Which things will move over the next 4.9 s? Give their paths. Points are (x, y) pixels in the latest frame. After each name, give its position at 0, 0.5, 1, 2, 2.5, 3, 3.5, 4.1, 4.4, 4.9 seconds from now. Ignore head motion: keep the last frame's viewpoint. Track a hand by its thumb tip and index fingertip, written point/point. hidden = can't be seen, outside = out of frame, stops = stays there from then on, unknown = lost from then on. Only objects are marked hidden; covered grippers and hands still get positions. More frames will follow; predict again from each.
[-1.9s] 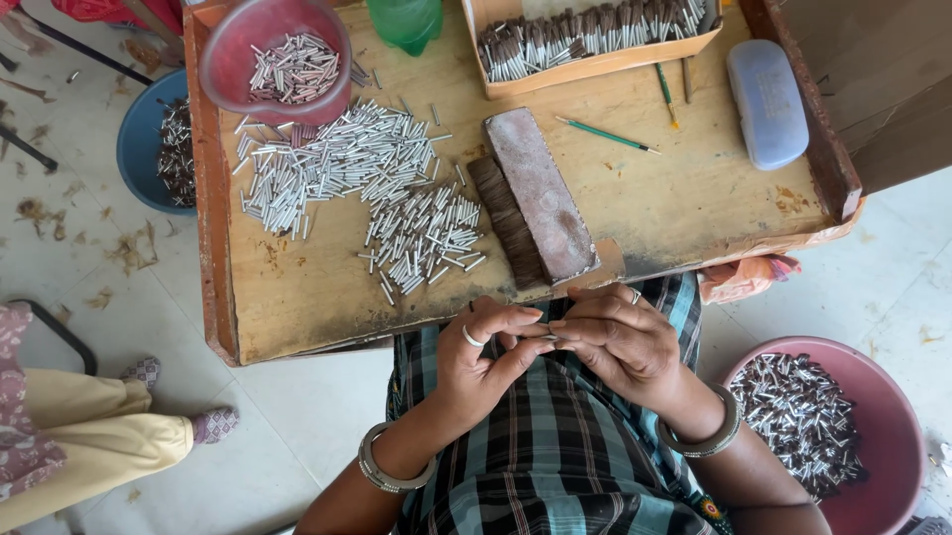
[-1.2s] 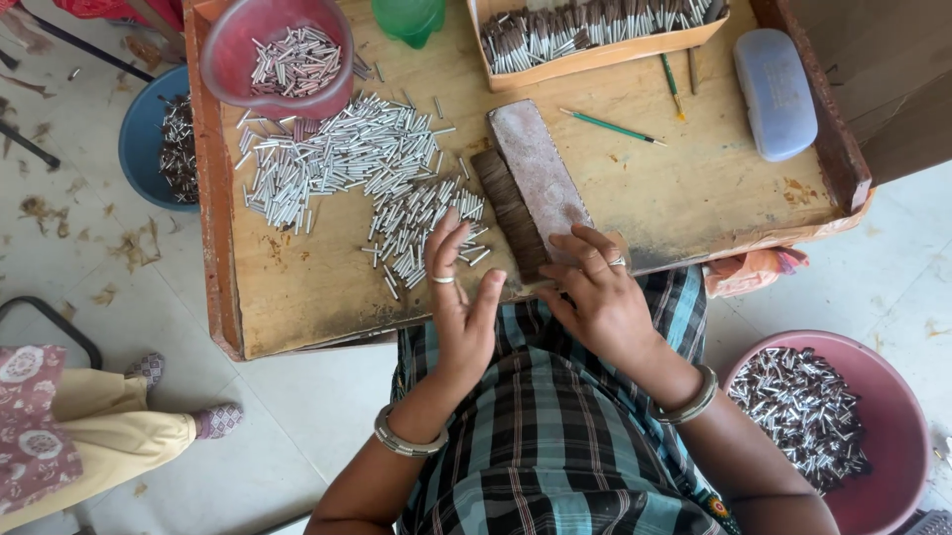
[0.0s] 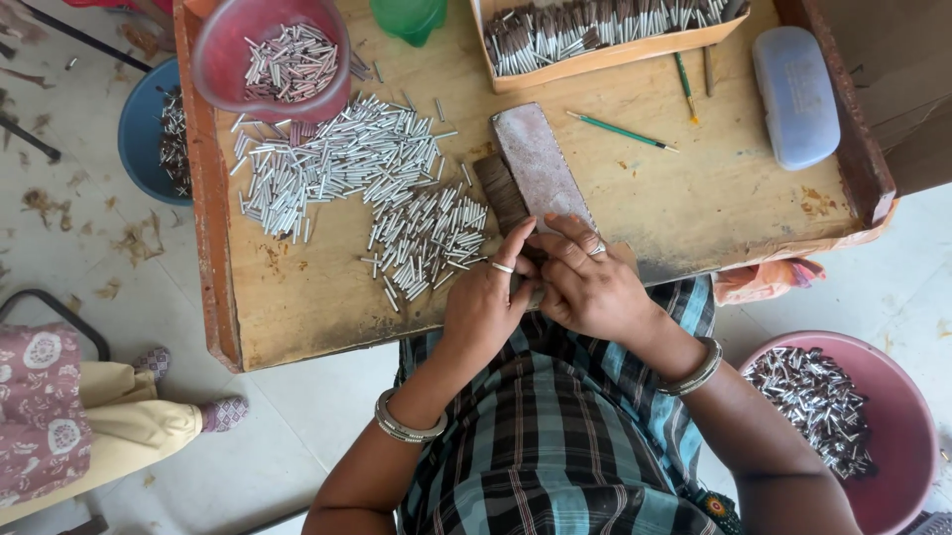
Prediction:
brown leaf wrapper: (535, 294) (558, 336) (540, 307) (570, 293) (564, 318) (554, 326) (563, 340) (554, 324) (560, 337) (556, 348)
small white filter tube: hidden hidden hidden (490, 282) (542, 316) (535, 328) (546, 339) (540, 325) (554, 340) (549, 347)
left hand: (532, 287)/(528, 219) (553, 343)/(562, 323) (528, 307)/(539, 307) (478, 280)/(485, 271) (544, 326)/(550, 309) (542, 334)/(536, 313) (545, 346)/(531, 315) (529, 328)/(519, 298) (548, 343)/(541, 313) (544, 356)/(532, 327)
right hand: (550, 283)/(545, 267) (566, 339)/(557, 328) (539, 330)/(544, 306) (561, 304)/(559, 299) (568, 323)/(572, 315) (564, 352)/(565, 327) (561, 357)/(564, 326) (567, 368)/(574, 318) (565, 347)/(564, 332) (568, 349)/(565, 338)

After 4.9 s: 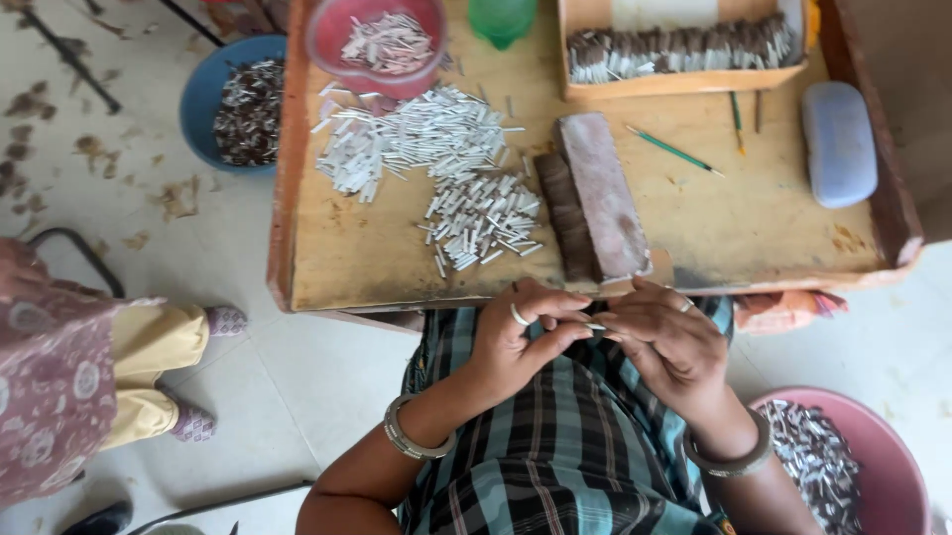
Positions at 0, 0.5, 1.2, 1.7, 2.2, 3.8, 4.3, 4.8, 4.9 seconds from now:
brown leaf wrapper: hidden hidden hidden (564, 272) (576, 282) (642, 270) (628, 260) (614, 250) (611, 248)
small white filter tube: hidden hidden hidden hidden hidden hidden (438, 165) (561, 240) (584, 256)
left hand: (587, 334)/(582, 303) (594, 339)/(588, 304) (548, 270)/(550, 217) (556, 283)/(558, 223) (573, 279)/(576, 210) (392, 175)/(378, 180) (434, 178)/(431, 166) (553, 248)/(561, 236) (576, 265)/(585, 253)
right hand: (610, 332)/(610, 319) (612, 336)/(617, 326) (585, 273)/(593, 258) (583, 265)/(582, 238) (593, 274)/(593, 262) (639, 264)/(637, 263) unknown

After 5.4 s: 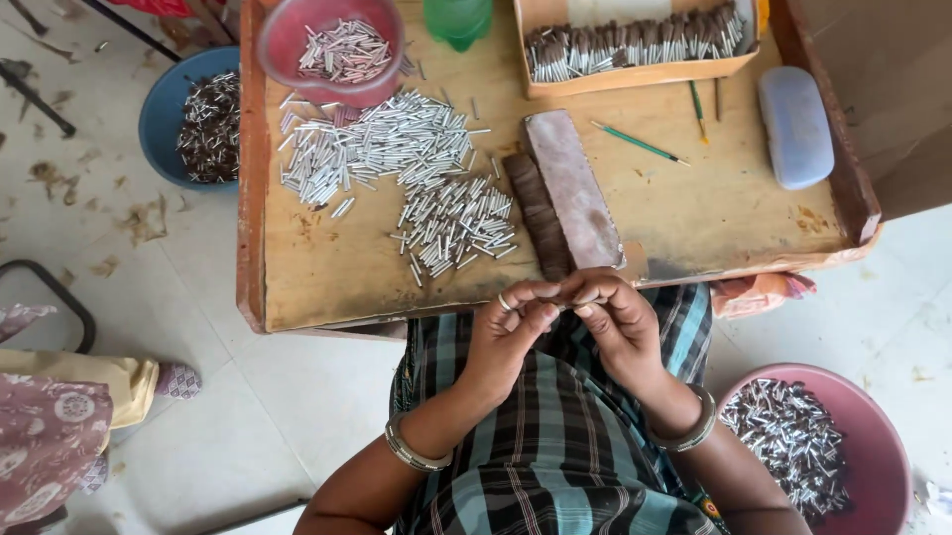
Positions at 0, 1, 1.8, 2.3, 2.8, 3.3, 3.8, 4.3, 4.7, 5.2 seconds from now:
brown leaf wrapper: (570, 303) (576, 317) (551, 276) hidden hidden hidden hidden hidden hidden hidden
small white filter tube: (552, 305) (559, 317) (544, 274) hidden hidden hidden hidden hidden hidden hidden
brown leaf wrapper: hidden hidden hidden hidden (554, 284) (567, 291) (576, 298) (579, 304) stops
small white filter tube: (341, 207) (341, 207) (341, 207) (341, 207) (341, 207) (341, 207) (341, 207) (341, 207) (352, 215) (570, 300)
left hand: (550, 313)/(553, 291) (561, 325)/(555, 294) (551, 286)/(546, 264) (507, 274)/(515, 225) (552, 293)/(556, 230) (561, 298)/(562, 232) (561, 299)/(562, 293) (543, 298)/(545, 292) (350, 217)/(339, 217) (562, 312)/(568, 298)
right hand: (580, 307)/(581, 302) (584, 333)/(584, 313) (587, 309)/(591, 291) (565, 281)/(571, 272) (562, 288)/(555, 250) (596, 294)/(598, 281) (578, 327)/(567, 298) (566, 311)/(571, 304) (570, 299)/(573, 291) (586, 307)/(584, 305)

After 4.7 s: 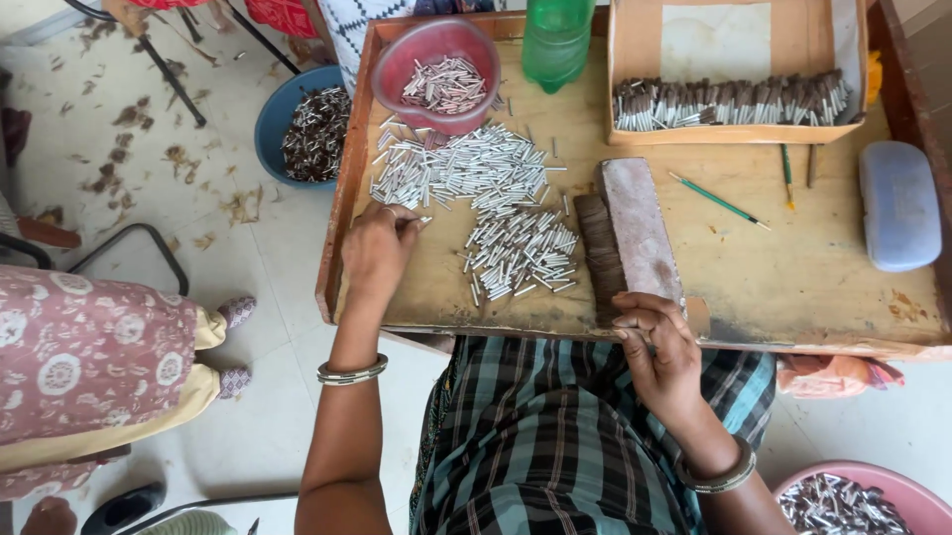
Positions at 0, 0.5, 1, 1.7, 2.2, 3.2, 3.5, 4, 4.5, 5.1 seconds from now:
brown leaf wrapper: (631, 327) (636, 330) (626, 340) (633, 350) (632, 350) hidden hidden hidden hidden hidden
small white filter tube: (424, 220) (620, 324) (618, 331) (631, 343) (630, 343) hidden hidden hidden hidden hidden
brown leaf wrapper: hidden hidden hidden hidden hidden (596, 305) (600, 315) (624, 327) (615, 320) (641, 321)
left hand: (421, 222)/(411, 221) (611, 336)/(619, 324) (610, 343)/(618, 328) (618, 355)/(616, 319) (614, 354)/(612, 311) (585, 307)/(584, 255) (601, 312)/(607, 243) (621, 341)/(637, 301) (602, 314)/(610, 317) (447, 222)/(440, 214)
right hand: (621, 325)/(625, 318) (636, 335)/(635, 333) (638, 348)/(640, 337) (637, 369)/(646, 344) (634, 367)/(642, 345) (618, 300)/(624, 285) (610, 314)/(603, 279) (644, 339)/(640, 321) (601, 343)/(615, 314) (629, 318)/(631, 310)

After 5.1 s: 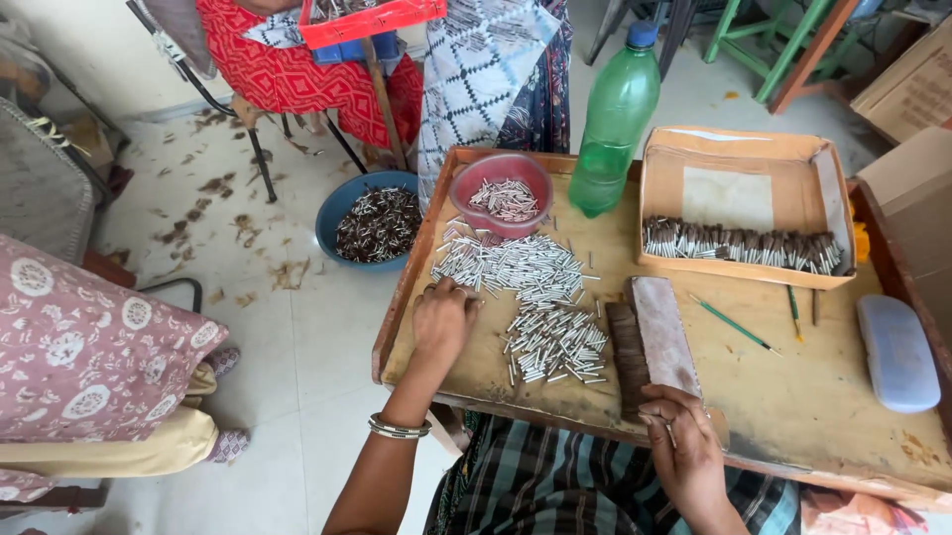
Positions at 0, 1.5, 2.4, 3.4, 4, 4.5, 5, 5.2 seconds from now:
brown leaf wrapper: (659, 421) (666, 417) (675, 427) (644, 438) (639, 445) (644, 446) stops
small white filter tube: hidden (552, 335) (560, 337) (633, 424) (637, 426) (644, 432) (653, 437) (654, 435)
left hand: (482, 304)/(476, 296) (551, 338)/(558, 333) (554, 338)/(560, 334) (621, 436)/(629, 419) (622, 440)/(626, 424) (622, 445)/(621, 417) (629, 448)/(624, 419) (631, 450)/(625, 418)
right hand: (647, 417)/(650, 409) (656, 416)/(657, 409) (663, 424)/(664, 416) (648, 441)/(650, 437) (646, 452)/(647, 437) (641, 464)/(652, 440) (649, 459)/(657, 443) (654, 455)/(659, 442)

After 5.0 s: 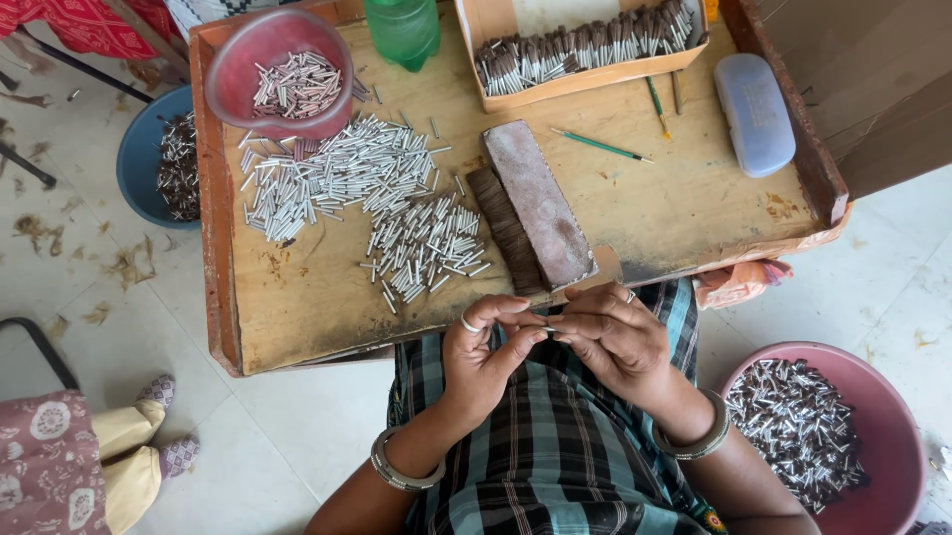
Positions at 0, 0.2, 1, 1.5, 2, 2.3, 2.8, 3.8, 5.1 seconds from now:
brown leaf wrapper: hidden hidden hidden (523, 299) (533, 304) (554, 312) (533, 315) (560, 300) (556, 333)
small white filter tube: hidden hidden hidden hidden hidden hidden hidden (333, 231) (540, 332)
left hand: (538, 331)/(525, 304) (541, 331)/(526, 303) (475, 298)/(481, 244) (520, 299)/(509, 238) (529, 294)/(522, 230) (543, 322)/(550, 281) (518, 304)/(525, 307) (344, 240)/(340, 237) (548, 339)/(538, 312)
right hand: (557, 338)/(559, 321) (560, 333)/(560, 320) (535, 293)/(536, 284) (535, 297)/(525, 261) (549, 288)/(546, 276) (570, 314)/(560, 302) (531, 337)/(535, 301) (551, 304)/(551, 297) (564, 351)/(564, 328)

